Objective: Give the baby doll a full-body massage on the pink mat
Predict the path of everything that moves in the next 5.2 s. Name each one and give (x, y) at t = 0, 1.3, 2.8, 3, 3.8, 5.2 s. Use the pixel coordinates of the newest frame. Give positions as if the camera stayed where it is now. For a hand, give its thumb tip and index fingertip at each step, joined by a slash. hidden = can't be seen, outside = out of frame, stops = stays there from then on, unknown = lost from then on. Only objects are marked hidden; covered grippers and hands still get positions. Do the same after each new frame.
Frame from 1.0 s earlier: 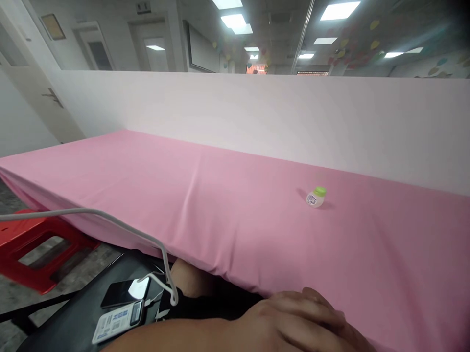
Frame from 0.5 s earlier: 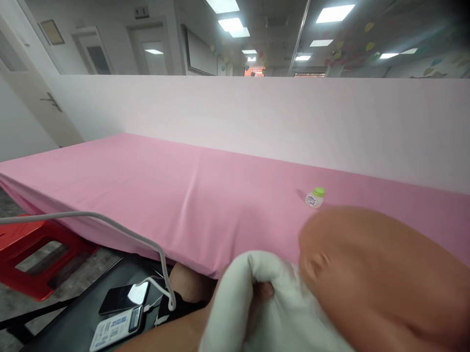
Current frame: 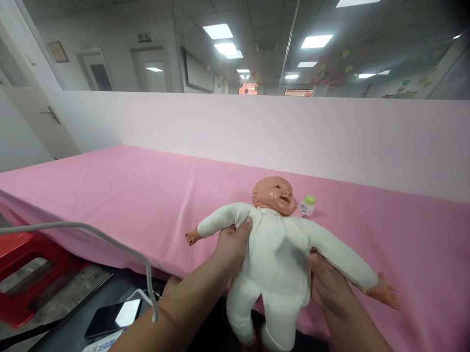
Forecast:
baby doll in white outfit: (275, 256) (259, 230) (257, 230) stops
left hand: (250, 218)/(251, 219) (244, 208)/(239, 216) (255, 184)/(250, 181) (257, 186)/(252, 182) stops
right hand: (297, 252)/(286, 235) (279, 212)/(276, 224) unknown

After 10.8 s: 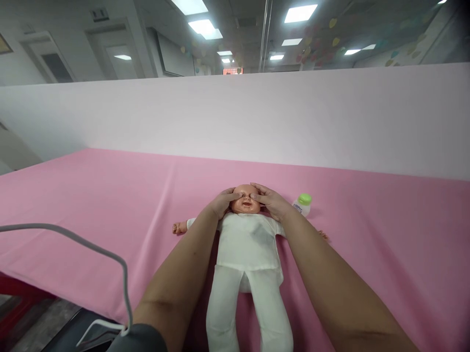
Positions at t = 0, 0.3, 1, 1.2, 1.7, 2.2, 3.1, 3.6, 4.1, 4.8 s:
left hand: (244, 195)/(246, 192) (248, 194)/(245, 192) (240, 192)/(243, 190) (241, 196)/(244, 191) (247, 193)/(244, 191) (239, 191)/(238, 183) (247, 195)/(244, 188) stops

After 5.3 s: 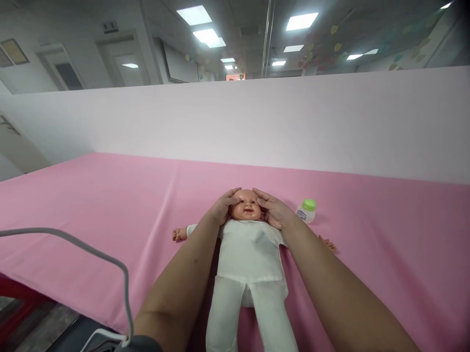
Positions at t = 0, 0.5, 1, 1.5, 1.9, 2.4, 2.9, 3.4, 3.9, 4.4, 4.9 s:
right hand: (256, 198)/(254, 189) (249, 209)/(254, 189) (249, 220)/(258, 190) (251, 220)/(258, 192) (255, 216)/(258, 193) (257, 210)/(258, 193) (247, 215)/(257, 191) (255, 208)/(256, 192) (250, 214)/(255, 192) (248, 214)/(254, 192) (257, 206)/(253, 194)

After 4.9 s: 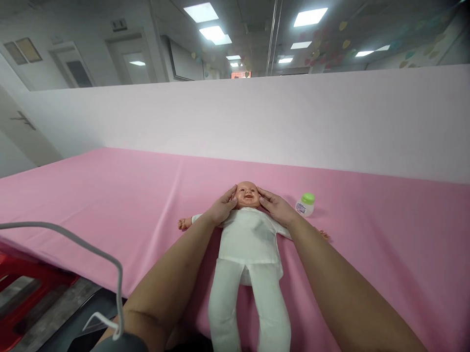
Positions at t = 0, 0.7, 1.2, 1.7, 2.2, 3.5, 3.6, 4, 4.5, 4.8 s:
left hand: (241, 197)/(237, 185) (249, 205)/(234, 185) (240, 197)/(236, 186) (246, 203)/(233, 186) (245, 203)/(234, 186) (246, 204)/(234, 186) (245, 203)/(234, 187) (238, 195)/(236, 187) (247, 205)/(235, 187) (246, 205)/(235, 186)
right hand: (257, 198)/(254, 187) (248, 206)/(255, 187) (257, 198)/(253, 189) (248, 203)/(254, 187) (251, 202)/(253, 189) (250, 203)/(254, 188) (251, 203)/(253, 189) (256, 196)/(253, 190) (247, 207)/(253, 189) (249, 207)/(253, 190)

